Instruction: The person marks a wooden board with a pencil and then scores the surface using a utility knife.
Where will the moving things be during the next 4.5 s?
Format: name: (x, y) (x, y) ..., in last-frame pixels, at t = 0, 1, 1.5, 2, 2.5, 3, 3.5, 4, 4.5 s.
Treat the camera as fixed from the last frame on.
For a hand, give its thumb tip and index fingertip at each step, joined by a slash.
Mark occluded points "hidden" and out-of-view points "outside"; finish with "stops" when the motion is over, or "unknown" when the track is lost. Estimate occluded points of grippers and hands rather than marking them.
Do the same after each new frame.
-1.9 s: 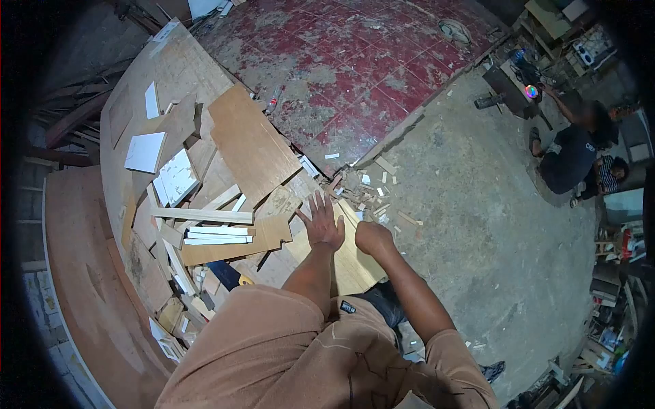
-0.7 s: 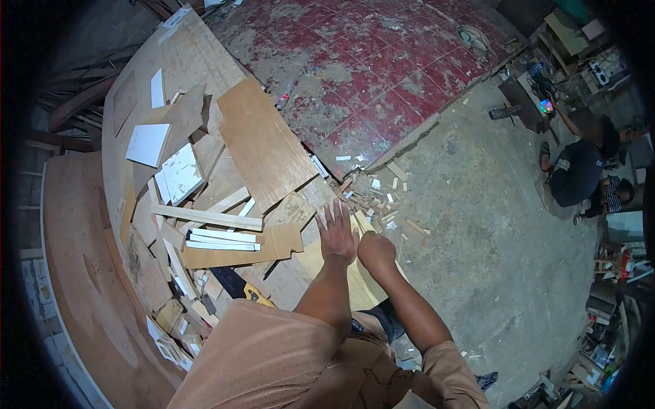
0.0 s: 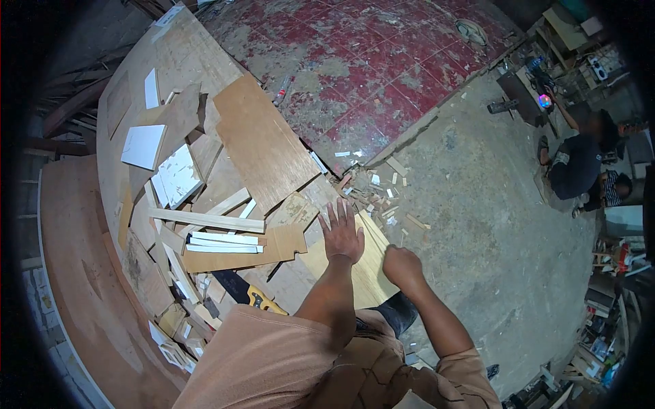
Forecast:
utility knife: (387, 248) (381, 240) (399, 266) (377, 238) (375, 232) (378, 236) (384, 244) (393, 250) (385, 247)
right hand: (391, 258)/(392, 257) (384, 249)/(384, 250) (401, 275)/(402, 274) (379, 247)/(380, 247) (378, 242)/(378, 242) (381, 247)/(381, 247) (388, 254)/(388, 254) (396, 262)/(396, 262) (389, 258)/(389, 259)

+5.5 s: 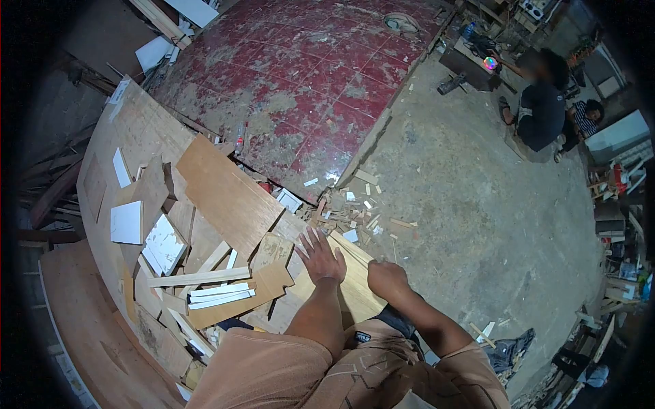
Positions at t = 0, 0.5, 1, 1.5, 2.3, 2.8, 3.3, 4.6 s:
utility knife: (369, 264) (371, 262) (357, 254) (356, 253) (360, 258) (362, 258) (358, 255) (346, 248)
right hand: (375, 271)/(375, 270) (377, 272)/(379, 270) (361, 262)/(363, 261) (360, 261)/(363, 261) (366, 265)/(367, 262) (365, 265)/(367, 263) (363, 263)/(364, 260) (346, 251)/(352, 253)

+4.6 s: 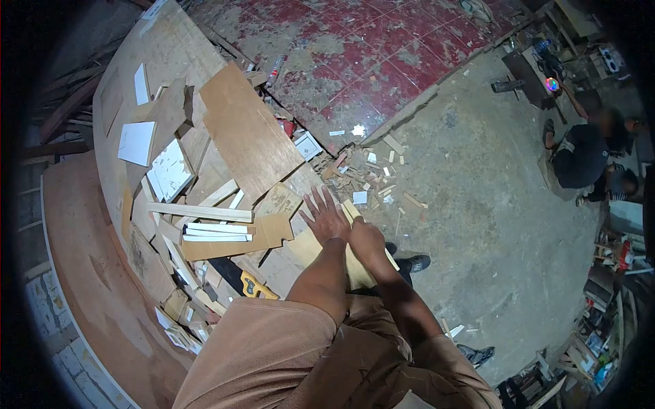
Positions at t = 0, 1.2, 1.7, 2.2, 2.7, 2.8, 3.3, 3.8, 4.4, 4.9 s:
utility knife: (355, 219) (374, 251) (381, 260) (359, 224) (361, 227) (352, 215) (374, 255) (379, 255) (376, 251) (373, 253)
right hand: (354, 223)/(359, 226) (376, 260)/(378, 258) (384, 271)/(385, 269) (361, 232)/(363, 230) (363, 238)/(365, 234) (354, 225)/(356, 222) (375, 264)/(378, 263) (378, 262)/(381, 261) (379, 262)/(383, 259) (373, 262)/(377, 259)

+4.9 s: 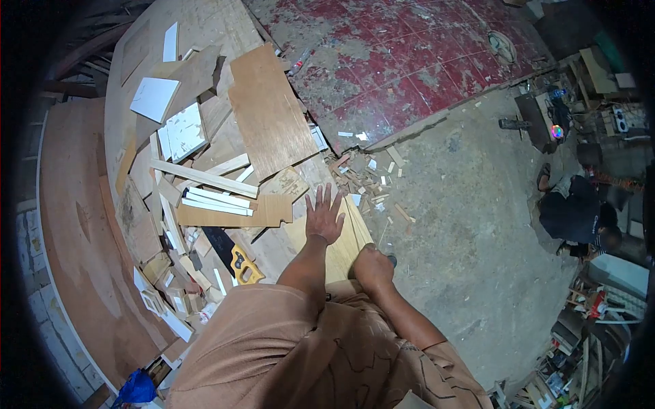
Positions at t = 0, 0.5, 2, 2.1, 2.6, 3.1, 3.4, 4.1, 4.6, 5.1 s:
utility knife: (366, 247) (357, 232) (361, 231) (352, 211) (373, 261) (368, 247) (361, 231) (354, 223) (372, 258) (355, 216)
right hand: (366, 255)/(369, 254) (356, 237)/(360, 238) (360, 237)/(363, 236) (351, 219)/(355, 219) (373, 268)/(376, 267) (370, 258)/(372, 256) (361, 239)/(364, 237) (351, 228)/(355, 231) (373, 269)/(376, 267) (353, 224)/(356, 222)

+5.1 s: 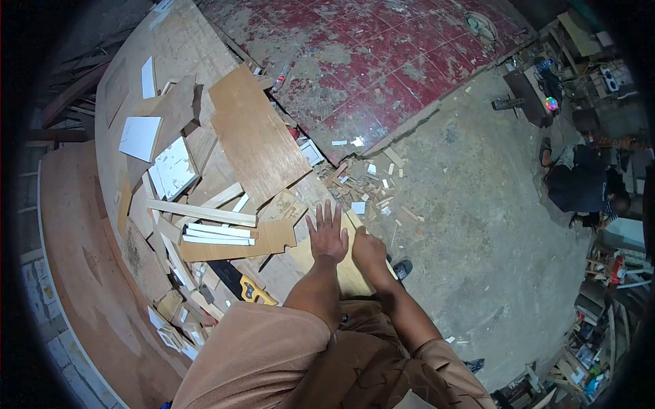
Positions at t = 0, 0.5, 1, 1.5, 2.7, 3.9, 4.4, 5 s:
utility knife: (359, 230) (364, 239) (384, 274) (376, 259) (364, 238) (358, 228) stops
right hand: (359, 239)/(362, 236) (367, 248)/(368, 245) (385, 282)/(387, 279) (377, 267)/(379, 264) (366, 245)/(367, 244) (357, 234)/(360, 233) (361, 241)/(364, 238) (358, 242)/(360, 238)

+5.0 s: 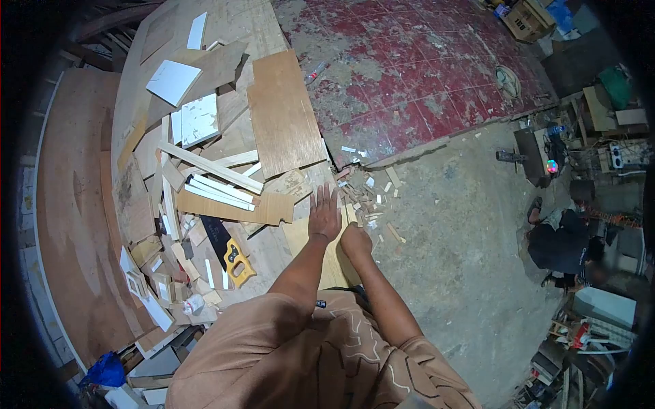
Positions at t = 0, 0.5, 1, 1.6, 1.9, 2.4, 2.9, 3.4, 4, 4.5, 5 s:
utility knife: (350, 225) (361, 270) (350, 218) (357, 248) (352, 226) (353, 230) (361, 271) (354, 226) (350, 219) (357, 239) (363, 261)
right hand: (349, 233)/(351, 231) (362, 276)/(364, 274) (349, 226)/(350, 225) (357, 253)/(359, 253) (351, 233)/(352, 233) (351, 237)/(352, 237) (361, 280)/(365, 277) (354, 232)/(356, 232) (350, 228)/(351, 228) (357, 246)/(359, 246) (364, 266)/(366, 265)

